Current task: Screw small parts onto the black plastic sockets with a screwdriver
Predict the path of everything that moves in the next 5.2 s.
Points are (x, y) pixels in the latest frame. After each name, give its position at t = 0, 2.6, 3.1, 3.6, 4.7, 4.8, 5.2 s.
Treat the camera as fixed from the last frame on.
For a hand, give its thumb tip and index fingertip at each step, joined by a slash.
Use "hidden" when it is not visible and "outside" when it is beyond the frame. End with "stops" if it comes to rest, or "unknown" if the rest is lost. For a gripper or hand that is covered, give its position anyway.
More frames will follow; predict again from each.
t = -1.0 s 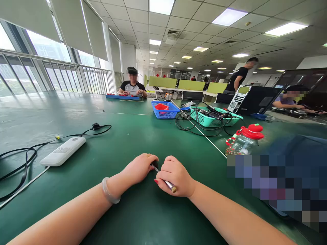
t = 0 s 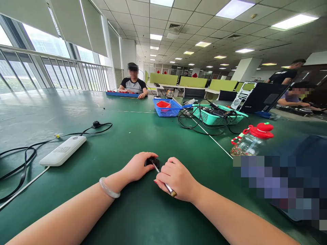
clear-handled screwdriver: (164, 180) (172, 179) (172, 179) (171, 176) (161, 177) (161, 176) (163, 172)

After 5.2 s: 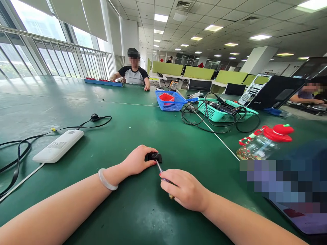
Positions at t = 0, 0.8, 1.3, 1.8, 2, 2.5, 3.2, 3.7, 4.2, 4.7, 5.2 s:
clear-handled screwdriver: (164, 178) (178, 159) (179, 158) (170, 177) (165, 177) (178, 165) (177, 174) (171, 159) (170, 162) (165, 167) (176, 156)
left hand: (155, 162)/(158, 154) (155, 164)/(159, 154) (155, 166)/(159, 155) (155, 167)/(158, 154) (156, 169)/(159, 156) (156, 167)/(159, 154) (155, 158)/(159, 142) (148, 155)/(154, 153) (156, 162)/(156, 156) (156, 162)/(157, 147) (155, 159)/(159, 154)
right hand: (169, 184)/(162, 187) (178, 158)/(178, 158) (178, 157)/(178, 158) (167, 178)/(165, 179) (164, 181)/(161, 182) (177, 165)/(175, 161) (177, 181)/(170, 185) (173, 163)/(166, 163) (172, 167)/(163, 169) (170, 176)/(160, 177) (177, 168)/(167, 168)

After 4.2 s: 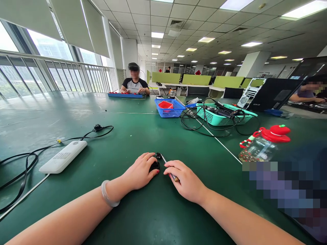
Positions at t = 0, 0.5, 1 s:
clear-handled screwdriver: (170, 168) (165, 174) (176, 162)
left hand: (157, 168)/(158, 163) (158, 169)/(158, 154) (156, 166)/(160, 161)
right hand: (173, 174)/(164, 175) (171, 182)/(161, 184) (178, 174)/(167, 174)

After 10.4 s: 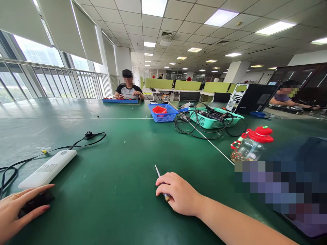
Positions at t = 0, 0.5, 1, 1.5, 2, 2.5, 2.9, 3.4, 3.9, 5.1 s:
clear-handled screwdriver: (162, 182) (165, 188) (168, 189) (168, 187) (164, 195) (164, 194) (167, 186) (167, 190) (168, 187) (170, 171)
black plastic socket: hidden (93, 199) (153, 169) (152, 170) (151, 170) (151, 170) (150, 168) (151, 169) stops
right hand: (166, 194)/(158, 198) (162, 193)/(154, 196) (165, 190)/(160, 193) (163, 187)/(160, 189) (158, 200)/(162, 201) (158, 193)/(163, 197) (163, 187)/(163, 191) (162, 189)/(162, 194) (161, 186)/(162, 191) (165, 168)/(165, 176)

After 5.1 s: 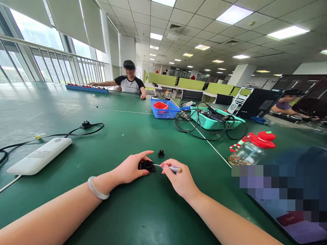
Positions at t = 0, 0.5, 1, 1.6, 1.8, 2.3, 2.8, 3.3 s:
clear-handled screwdriver: (168, 167) (168, 171) (166, 177) (169, 170) (171, 169) (174, 159) (175, 160) (171, 164)
black plastic socket: (147, 166) (147, 166) (149, 167) (148, 166) (149, 161) (139, 158) (147, 167) (159, 183)
small black plastic insert: (161, 154) (161, 154) (161, 154) (161, 154) (161, 154) (161, 154) (152, 163) hidden
left hand: (149, 172)/(154, 153) (149, 174)/(155, 154) (150, 175)/(156, 157) (150, 171)/(155, 157) (150, 165)/(153, 156) (146, 157)/(144, 157) (151, 175)/(155, 161) (160, 190)/(169, 179)
right hand: (163, 164)/(162, 172) (165, 166)/(166, 177) (161, 173)/(160, 180) (165, 168)/(162, 174) (168, 167)/(165, 170) (170, 158)/(168, 159) (173, 156)/(169, 160) (167, 160)/(165, 167)

